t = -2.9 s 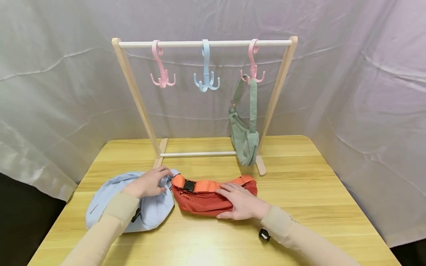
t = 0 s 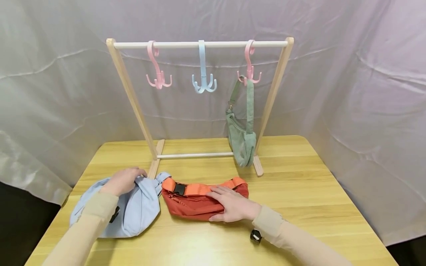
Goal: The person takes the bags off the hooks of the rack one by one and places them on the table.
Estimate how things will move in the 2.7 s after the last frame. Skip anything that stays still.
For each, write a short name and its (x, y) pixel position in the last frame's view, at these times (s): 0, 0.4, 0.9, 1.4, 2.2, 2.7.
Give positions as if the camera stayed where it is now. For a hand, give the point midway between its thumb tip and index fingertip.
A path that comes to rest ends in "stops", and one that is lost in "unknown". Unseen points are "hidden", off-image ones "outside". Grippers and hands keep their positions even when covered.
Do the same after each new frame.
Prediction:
left hand: (142, 179) (152, 167) (179, 148) (205, 129) (220, 116) (226, 99)
right hand: (208, 206) (213, 187) (229, 143) (254, 101) (248, 87) (253, 88)

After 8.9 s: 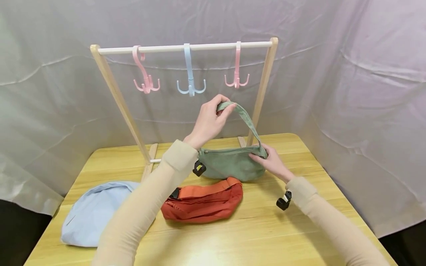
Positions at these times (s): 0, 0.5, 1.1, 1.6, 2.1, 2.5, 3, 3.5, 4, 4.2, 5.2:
green shoulder bag: (233, 163) (233, 163) (237, 153) (234, 151) (236, 153) (237, 158) (242, 164) (255, 172) (269, 179) (275, 184) (277, 190)
left hand: (235, 107) (228, 120) (210, 135) (199, 134) (204, 135) (213, 143) (222, 146) (234, 152) (245, 163) (248, 168) (234, 188)
right hand: (252, 151) (253, 150) (257, 143) (261, 141) (264, 142) (264, 144) (271, 141) (273, 146) (284, 154) (288, 158) (281, 166)

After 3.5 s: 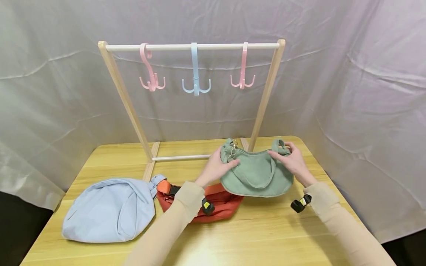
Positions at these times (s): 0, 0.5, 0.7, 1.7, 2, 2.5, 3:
green shoulder bag: (257, 173) (271, 180) (277, 186) (278, 192) stops
left hand: (237, 153) (248, 164) (251, 169) (235, 188) (232, 191) (230, 194) (230, 195)
right hand: (276, 148) (287, 156) (291, 161) (283, 168) (267, 178) (262, 186) (264, 192)

